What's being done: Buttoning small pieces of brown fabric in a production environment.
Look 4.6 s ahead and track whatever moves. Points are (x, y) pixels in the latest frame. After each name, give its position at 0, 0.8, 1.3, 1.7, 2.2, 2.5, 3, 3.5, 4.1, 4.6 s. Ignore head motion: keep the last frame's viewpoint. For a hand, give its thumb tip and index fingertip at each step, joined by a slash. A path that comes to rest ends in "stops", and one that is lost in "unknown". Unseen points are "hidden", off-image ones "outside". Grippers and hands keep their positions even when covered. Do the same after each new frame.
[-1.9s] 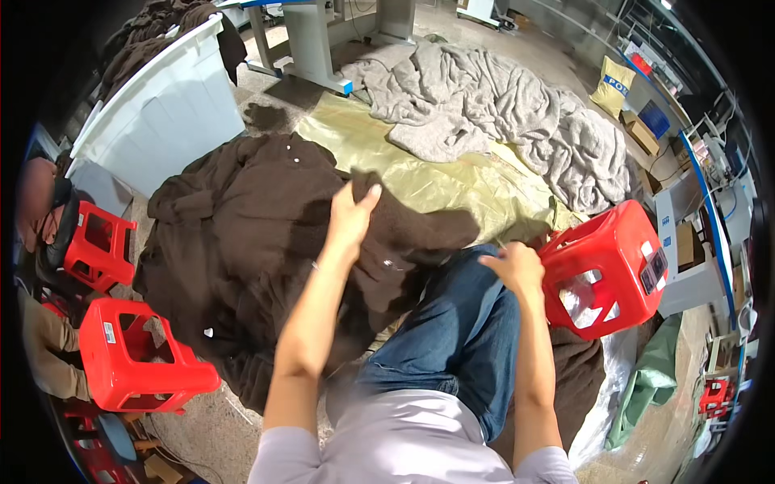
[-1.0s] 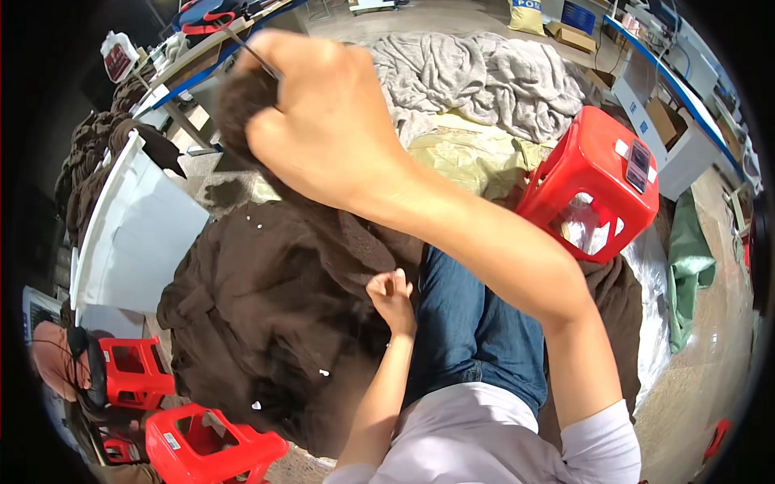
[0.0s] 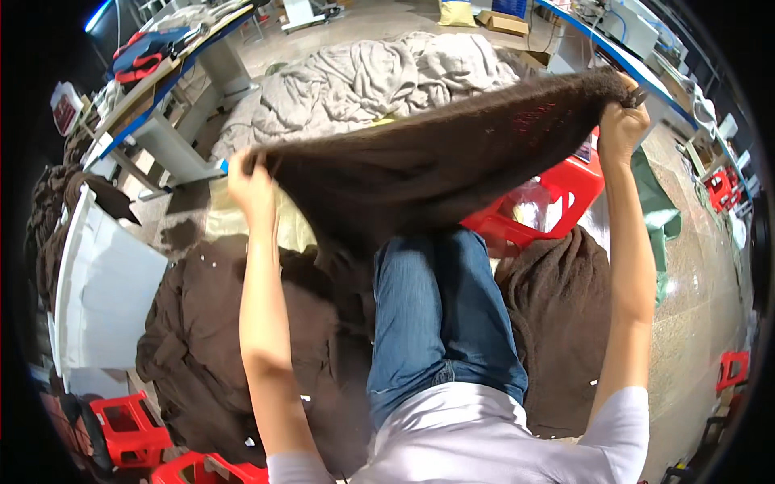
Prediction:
brown knit cardigan with buttons: (412, 169) (435, 274) stops
small thread snips: (637, 96) (563, 327) (509, 314) (475, 331) (399, 332) (398, 328) (395, 329) (393, 325) stops
left hand: (258, 154)/(255, 151) (395, 341)/(389, 324) (377, 319)/(377, 311) (383, 322)/(381, 320) (387, 328)/(387, 327) (387, 329)/(387, 328) (385, 329)/(386, 327) (383, 328)/(386, 328) (379, 329)/(382, 330) (376, 330)/(379, 330)
right hand: (614, 94)/(609, 70) (549, 331)/(550, 326) (490, 310)/(488, 303) (464, 326)/(455, 313) (404, 330)/(405, 347) (402, 326)/(405, 342) (400, 329)/(412, 336) (398, 328)/(412, 332) (396, 327)/(412, 331) (395, 323)/(404, 336)

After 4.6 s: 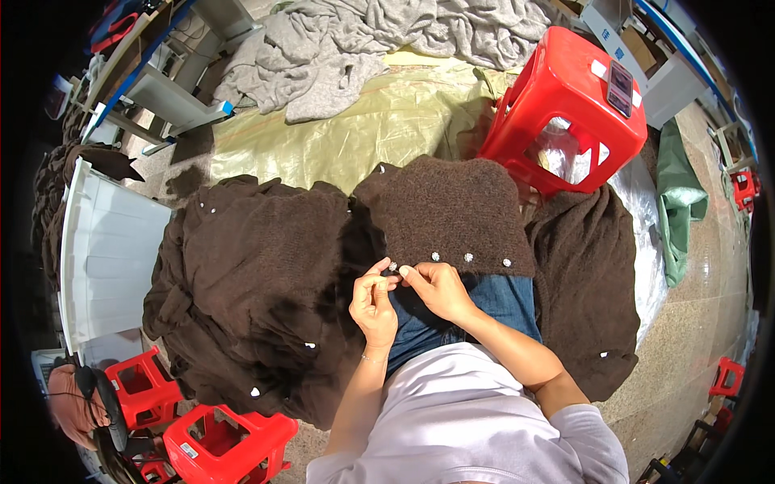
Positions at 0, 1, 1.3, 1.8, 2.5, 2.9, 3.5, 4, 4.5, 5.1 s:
brown knit cardigan with buttons: (449, 213) (456, 212) (457, 211) (458, 212) (454, 213) (463, 211) (466, 212) stops
small thread snips: (397, 272) (494, 271) (494, 267) (496, 268) (501, 283) (511, 282) (495, 283) (459, 272) (460, 274) (532, 289)
left hand: (382, 277)/(385, 277) (430, 272)/(417, 255) (427, 274)/(421, 259) (410, 259)/(404, 250) (383, 250)/(385, 248) (430, 261)/(430, 257) (455, 259)/(457, 258) (447, 262)/(446, 261) (447, 266)/(447, 266) (492, 264)/(493, 256)
right hand: (405, 270)/(414, 285) (506, 257)/(478, 275) (508, 257)/(480, 273) (509, 257)/(481, 272) (514, 272)/(486, 289) (526, 272)/(495, 287) (509, 271)/(484, 289) (468, 271)/(459, 300) (470, 274)/(461, 300) (547, 282)/(519, 292)

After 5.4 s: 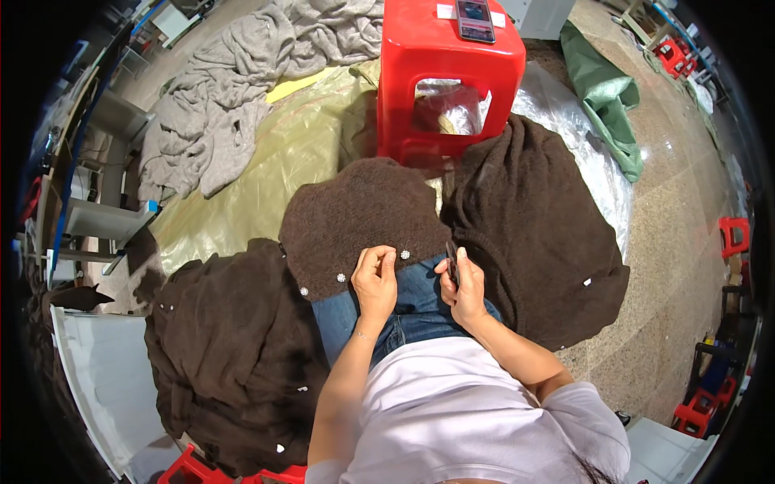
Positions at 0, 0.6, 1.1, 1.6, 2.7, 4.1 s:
brown knit cardigan with buttons: (360, 218) (359, 220) (359, 220) (355, 222) (349, 228) (460, 142)
small thread snips: (453, 263) (452, 262) (452, 261) (452, 261) (456, 262) (711, 93)
left hand: (391, 251)/(390, 251) (387, 271)/(384, 267) (428, 290)/(425, 290) (429, 294)/(425, 292) (337, 287)/(348, 291) (249, 193)/(258, 173)
right hand: (464, 249)/(441, 272) (462, 248)/(440, 270) (463, 247)/(440, 269) (462, 248)/(440, 270) (466, 245)/(444, 267) (685, 64)/(689, 54)

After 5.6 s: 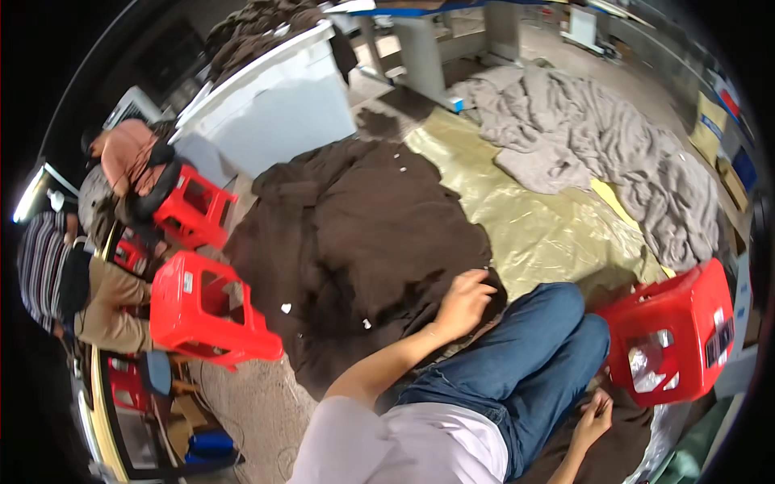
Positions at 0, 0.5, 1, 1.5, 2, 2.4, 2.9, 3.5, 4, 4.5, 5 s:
brown knit cardigan with buttons: (394, 242) (382, 232) (400, 268) (463, 292) (489, 270) (489, 243) (481, 248) (434, 221) (421, 280) (424, 279) (540, 195)
small thread snips: (599, 407) (552, 370) (546, 368) (552, 301) (583, 209) (541, 172) (564, 204) (516, 265) (463, 318) (487, 352) (521, 388)
left hand: (487, 297)/(492, 290) (393, 264)/(395, 253) (435, 322)/(433, 321) (522, 229)/(518, 227) (435, 249)/(431, 238) (501, 275)/(505, 243) (494, 149)/(496, 154) (370, 51)/(385, 51) (362, 232)/(358, 227) (453, 277)/(456, 265) (564, 69)/(594, 49)
right hand: (600, 395)/(597, 394) (546, 362)/(544, 361) (532, 358)/(535, 353) (525, 298)/(531, 290) (554, 215)/(553, 210) (514, 184)/(514, 189) (527, 197)/(538, 196) (501, 271)/(511, 263) (456, 328)/(459, 319) (478, 353)/(483, 342) (606, 216)/(621, 210)

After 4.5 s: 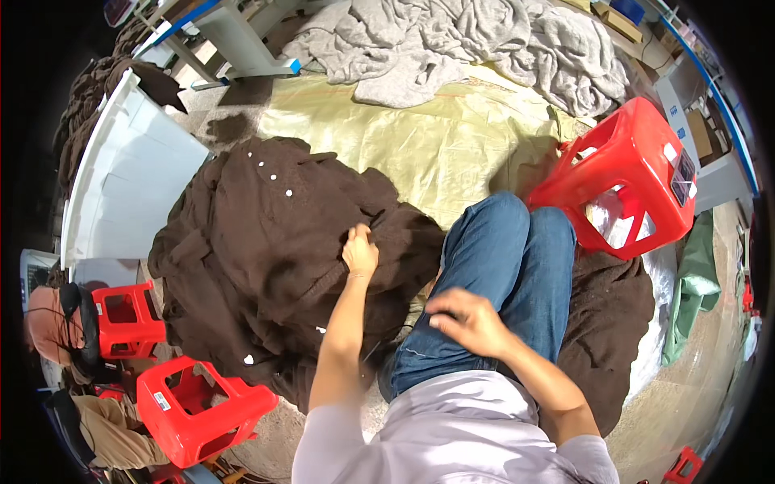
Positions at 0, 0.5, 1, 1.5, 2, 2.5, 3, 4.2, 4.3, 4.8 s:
brown knit cardigan with buttons: (345, 260) (415, 122) (512, 236) (510, 261) stops
small thread snips: (446, 313) (501, 326) (545, 334) (580, 340) (521, 358) (469, 331) (456, 324) (502, 319) (499, 312) (506, 315)
left hand: (372, 242)/(368, 228) outside (415, 271)/(421, 264) (430, 293)/(434, 287) (461, 322)/(451, 307) (447, 320)/(449, 321) (445, 321)/(445, 321) (396, 281)/(397, 282) (404, 285)/(404, 287) (433, 312)/(437, 309)
right hand: (437, 320)/(435, 305) (505, 105)/(520, 90) (589, 282)/(592, 270) (581, 343)/(583, 325) (511, 355)/(514, 341) (481, 329)/(465, 350) (463, 325)/(456, 345) (497, 323)/(501, 318) (493, 317)/(496, 312) (496, 318)/(493, 313)

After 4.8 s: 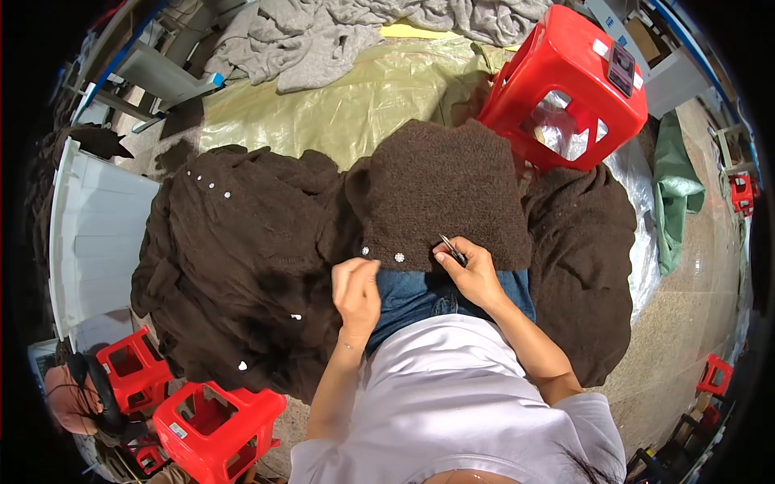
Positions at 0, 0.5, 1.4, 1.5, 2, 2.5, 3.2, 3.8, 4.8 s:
small thread snips: (453, 250) (449, 254) (399, 266) (400, 266) (412, 263) (507, 239) (457, 262) (450, 266) (529, 248)
left hand: (371, 266)/(373, 262) (407, 277)/(407, 260) (387, 266)/(387, 268) (387, 267)/(387, 269) (377, 267)/(378, 270) (436, 274)/(441, 269) (428, 261)/(429, 262) (430, 265)/(430, 266) (479, 260)/(486, 248)
right hand: (441, 256)/(439, 252) (440, 260)/(437, 256) (404, 268)/(413, 288) (404, 266)/(413, 286) (424, 257)/(427, 283) (520, 226)/(493, 246) (471, 254)/(462, 281) (461, 262)/(461, 289) (542, 237)/(516, 252)

